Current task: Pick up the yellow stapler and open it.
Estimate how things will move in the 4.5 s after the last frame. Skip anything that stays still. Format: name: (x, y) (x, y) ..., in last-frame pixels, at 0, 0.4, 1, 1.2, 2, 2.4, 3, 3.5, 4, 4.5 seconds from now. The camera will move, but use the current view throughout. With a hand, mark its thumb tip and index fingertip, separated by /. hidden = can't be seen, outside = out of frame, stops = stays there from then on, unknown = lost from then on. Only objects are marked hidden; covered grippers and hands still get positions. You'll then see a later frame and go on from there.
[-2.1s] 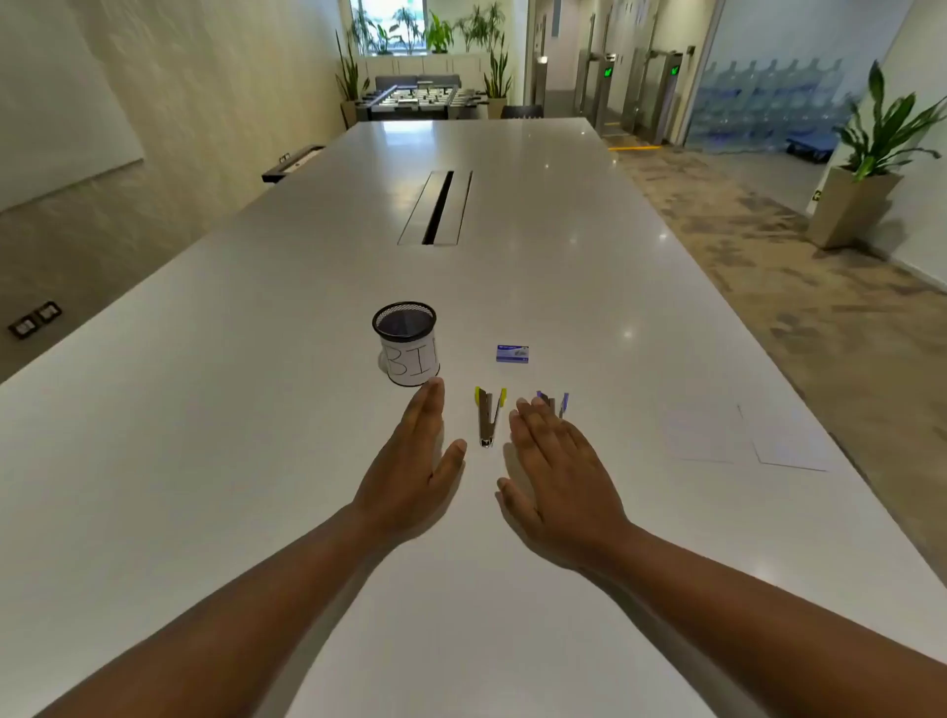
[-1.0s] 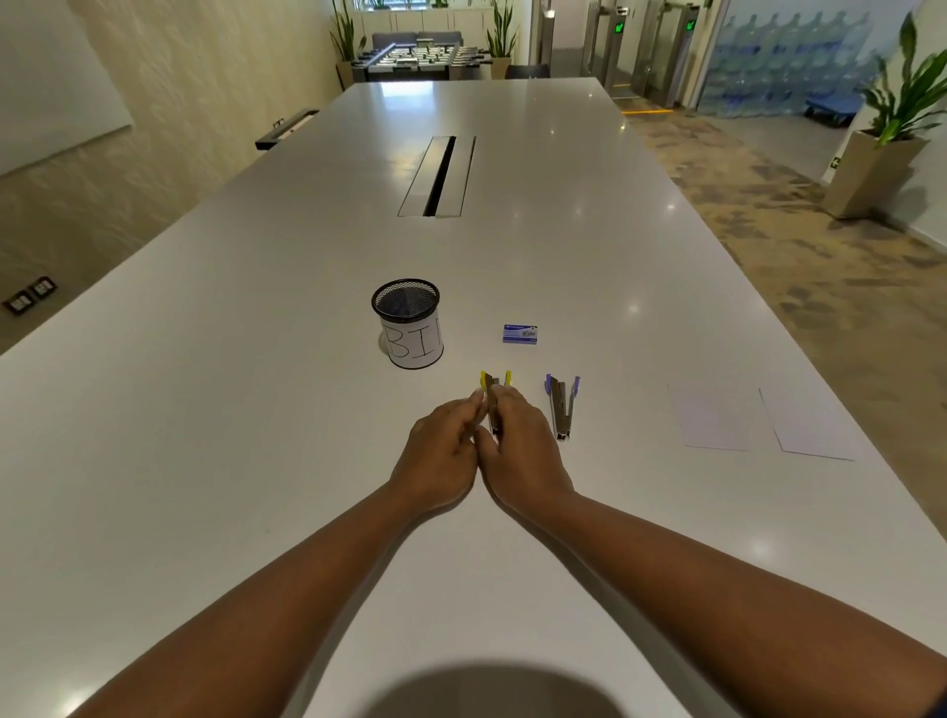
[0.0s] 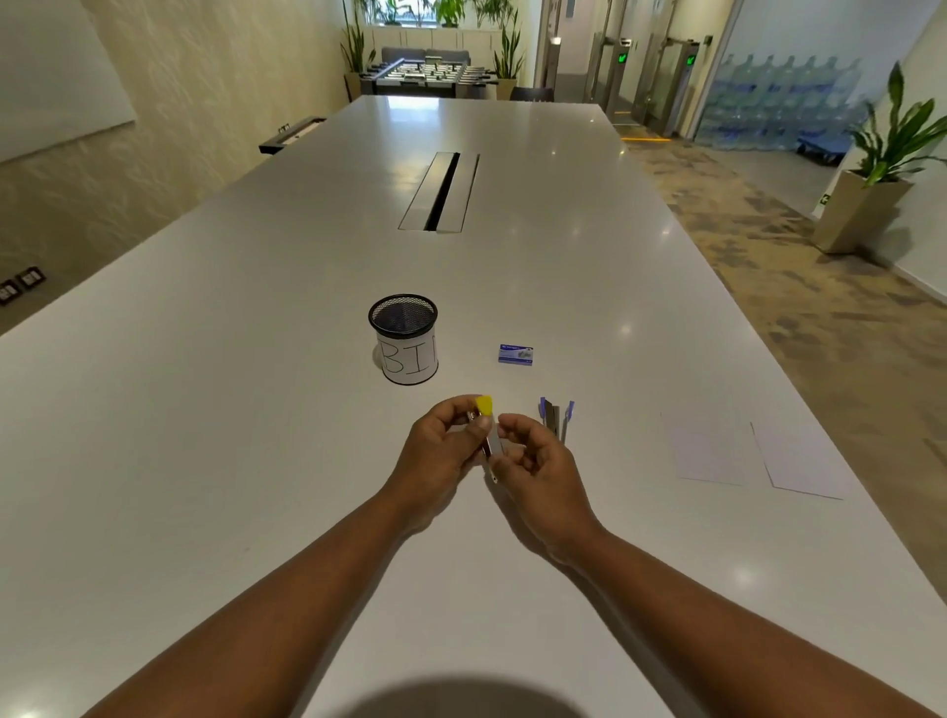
yellow stapler: (488, 432) (505, 443) (507, 450) (508, 465) (490, 465) (489, 466) (489, 465) (490, 466) (491, 493) (493, 497)
left hand: (488, 423)/(489, 406) (492, 412)/(492, 458) (478, 412)/(482, 460) (474, 410)/(479, 457) (429, 388)/(451, 416) (451, 399)/(458, 401) (460, 410)/(461, 404) (460, 419)/(469, 413) (474, 425)/(486, 422) (475, 429)/(485, 429)
right hand: (492, 456)/(491, 422) (492, 435)/(496, 455) (508, 433)/(508, 460) (524, 425)/(520, 450) (504, 469)/(521, 467) (499, 474)/(505, 474) (511, 486)/(504, 501) (503, 491)/(508, 507) (489, 474)/(483, 432) (500, 473)/(489, 451)

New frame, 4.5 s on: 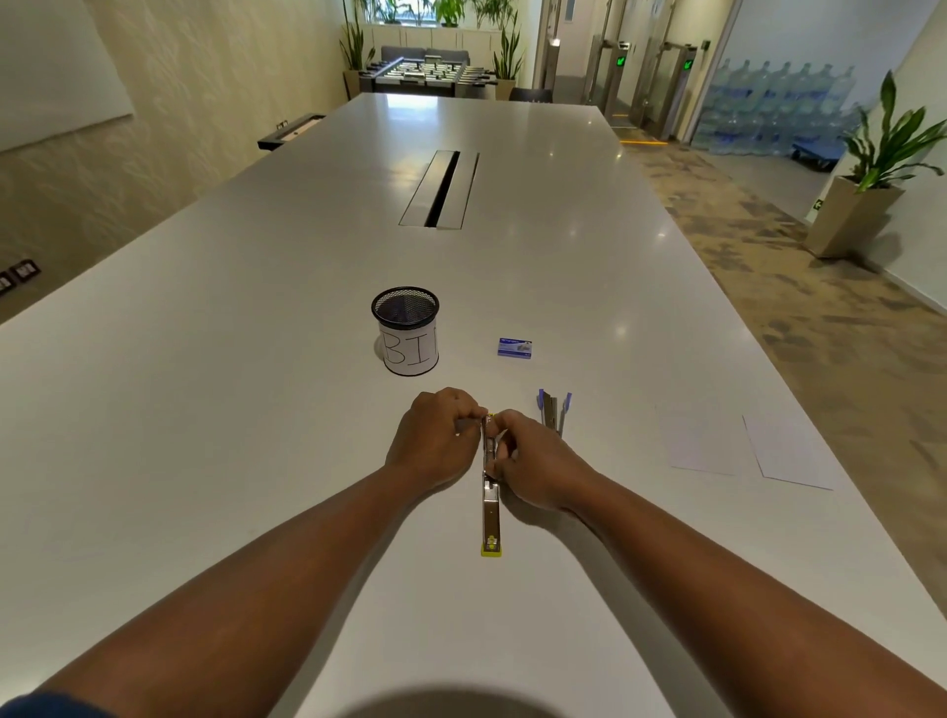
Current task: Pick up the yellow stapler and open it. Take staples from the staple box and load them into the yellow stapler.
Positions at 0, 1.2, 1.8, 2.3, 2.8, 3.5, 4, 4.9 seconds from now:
left hand: (475, 419)/(484, 419) (482, 407)/(479, 400) (501, 362)/(497, 342) (528, 355)/(521, 340) (513, 356)/(512, 344) stops
right hand: (499, 461)/(489, 440) (508, 443)/(495, 445) (555, 356)/(546, 350) (527, 355)/(531, 337) (533, 358)/(533, 352) (543, 350)/(533, 352) (540, 350)/(537, 353) (547, 343)/(540, 348)

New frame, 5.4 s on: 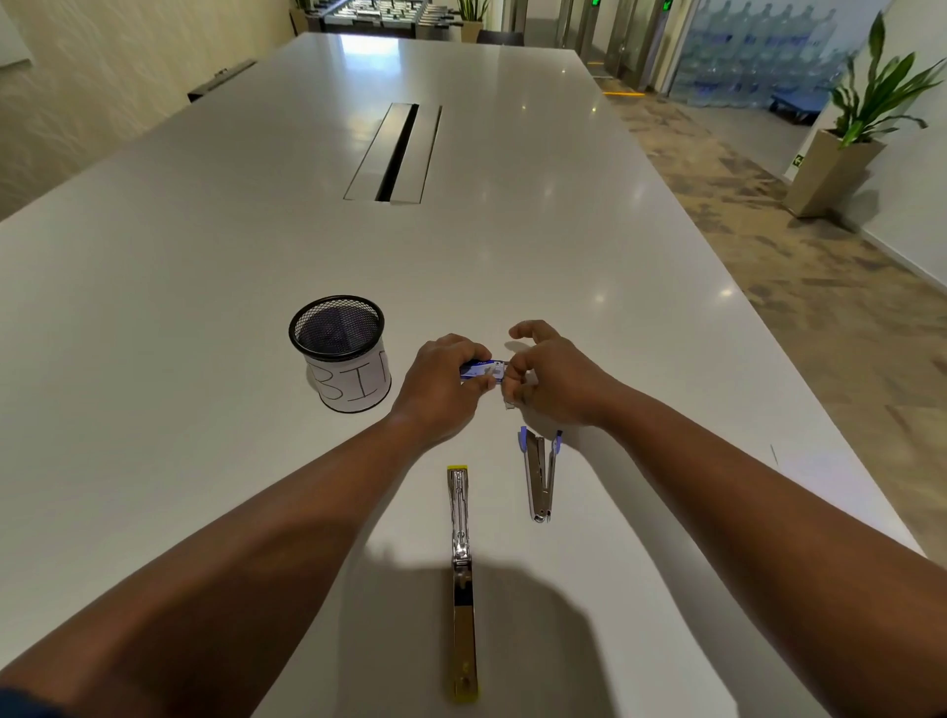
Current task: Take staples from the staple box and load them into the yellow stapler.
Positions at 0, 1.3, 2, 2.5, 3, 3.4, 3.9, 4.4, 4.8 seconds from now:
short strip of staples: hidden (503, 406) (503, 406) (502, 402) (472, 426) hidden hidden hidden hidden
left hand: (490, 376)/(487, 356) (493, 376)/(490, 357) (494, 377)/(490, 355) (482, 365)/(480, 352) (470, 426)/(474, 421) (448, 465)/(452, 464) (455, 489)/(464, 496) (456, 499)/(462, 507) (455, 508)/(458, 493)
right hand: (515, 394)/(509, 399) (514, 371)/(518, 368) (518, 385)/(511, 387) (516, 405)/(507, 403) (476, 436)/(462, 419) (462, 549)/(470, 541) (465, 553)/(463, 554) stops

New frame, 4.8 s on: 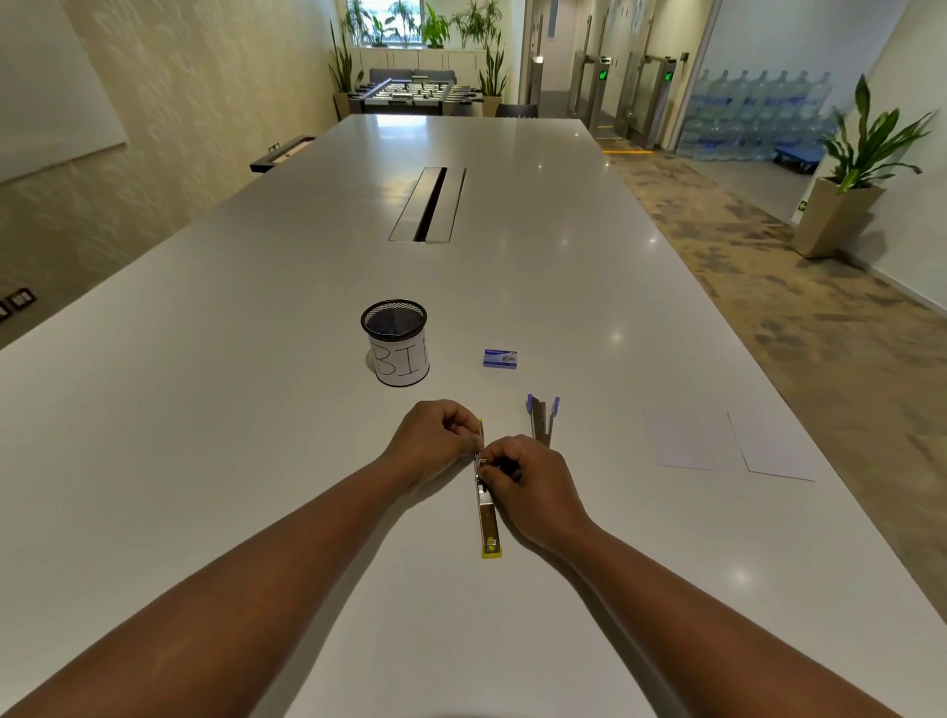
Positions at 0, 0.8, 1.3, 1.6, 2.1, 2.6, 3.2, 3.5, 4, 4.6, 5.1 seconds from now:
yellow stapler: (484, 491) (484, 492) (482, 490) (482, 494) (483, 476) (489, 479) (479, 426) (478, 425) (481, 445) (481, 454) (480, 457)
left hand: (477, 446)/(479, 433) (467, 435)/(473, 429) (466, 434)/(470, 434) (464, 438)/(466, 438) (468, 426)/(464, 415) (480, 428)/(479, 426) (466, 417)/(473, 412) (474, 426)/(490, 413) (468, 391)/(470, 428) (466, 406)/(463, 435) (466, 403)/(463, 435)
right hand: (484, 468)/(481, 467) (484, 469)/(481, 468) (485, 447)/(484, 453) (485, 439)/(485, 449) (471, 468)/(493, 474) (478, 450)/(499, 461) (490, 446)/(495, 442) (470, 442)/(472, 431) (468, 448)/(473, 462) (467, 455)/(479, 471) (467, 456)/(479, 470)

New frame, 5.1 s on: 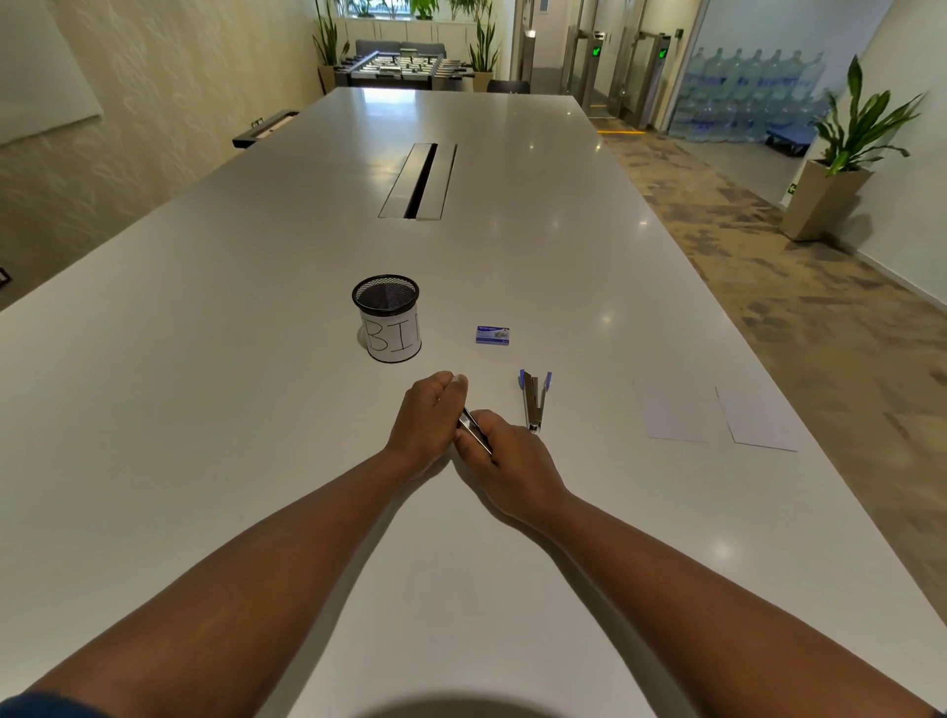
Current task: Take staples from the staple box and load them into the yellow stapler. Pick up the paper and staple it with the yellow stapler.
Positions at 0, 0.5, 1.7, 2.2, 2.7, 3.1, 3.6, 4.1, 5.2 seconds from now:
yellow stapler: (473, 431) (506, 424) (719, 406) (695, 367) (627, 334) (618, 329) (606, 323) (568, 359) (611, 319)
small white paper sheet: (675, 412) (675, 412) (669, 408) (621, 375) (546, 330) (560, 322) (548, 343) (536, 366) (570, 337)
left hand: (459, 377)/(457, 408) (492, 358)/(504, 408) (661, 419)/(657, 398) (614, 371)/(605, 342) (532, 322)/(516, 325) (579, 356)/(569, 335) (538, 317)/(531, 321) (525, 317)/(525, 332) (549, 324)/(546, 313)
right hand: (461, 428)/(472, 443) (496, 450)/(500, 433) (694, 415)/(702, 417) (642, 376)/(659, 378) (580, 331)/(592, 346) (576, 313)/(551, 324) (568, 328)/(566, 332) (555, 358)/(546, 344) (575, 324)/(574, 313)

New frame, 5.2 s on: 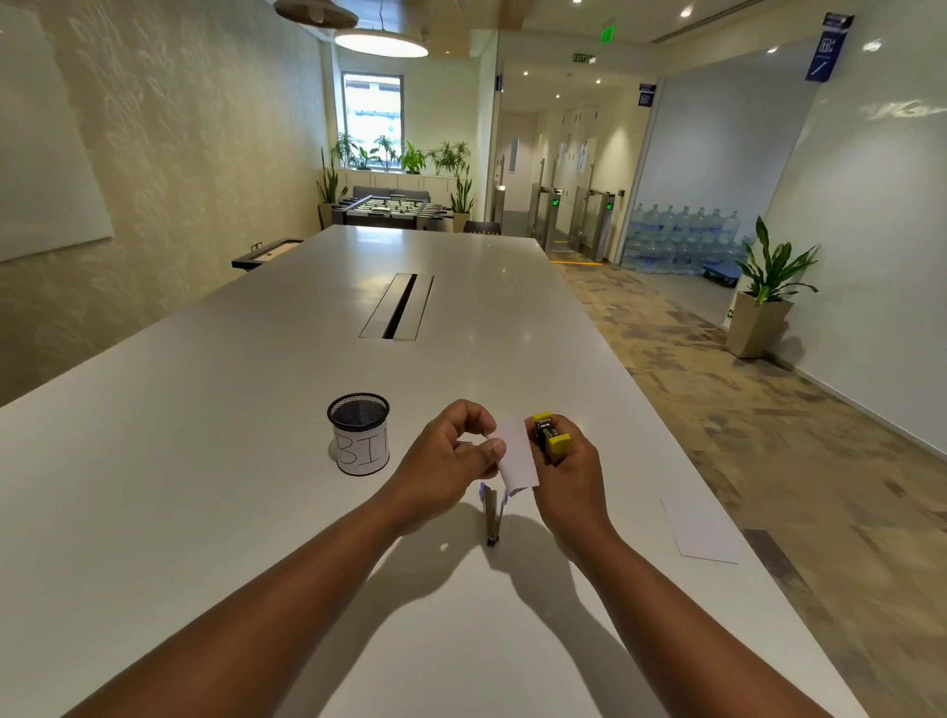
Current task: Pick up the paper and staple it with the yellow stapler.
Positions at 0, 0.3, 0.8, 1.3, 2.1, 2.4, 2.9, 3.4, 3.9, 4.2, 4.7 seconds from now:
yellow stapler: (550, 438) (549, 440) (554, 440) (544, 443) (544, 447) (541, 445) (543, 455) (540, 456) (541, 455) (543, 453) (560, 447)
small white paper sheet: (515, 454) (515, 448) (513, 467) (505, 468) (496, 467) (497, 473) (497, 484) (490, 477) (492, 479) (492, 473) (506, 460)
left hand: (498, 443)/(495, 433) (496, 433)/(500, 424) (491, 447)/(494, 459) (493, 442)/(489, 445) (493, 435)/(487, 438) (496, 438)/(489, 442) (487, 454)/(474, 444) (477, 434)/(483, 448) (482, 439)/(468, 475) (477, 453)/(474, 491) (484, 460)/(464, 497)
right hand: (522, 442)/(518, 433) (526, 445)/(513, 440) (522, 448)/(514, 446) (506, 445)/(520, 449) (509, 450)/(516, 460) (507, 440)/(510, 461) (513, 452)/(516, 470) (506, 451)/(510, 469) (508, 446)/(517, 469) (513, 447)/(517, 465) (526, 439)/(528, 453)

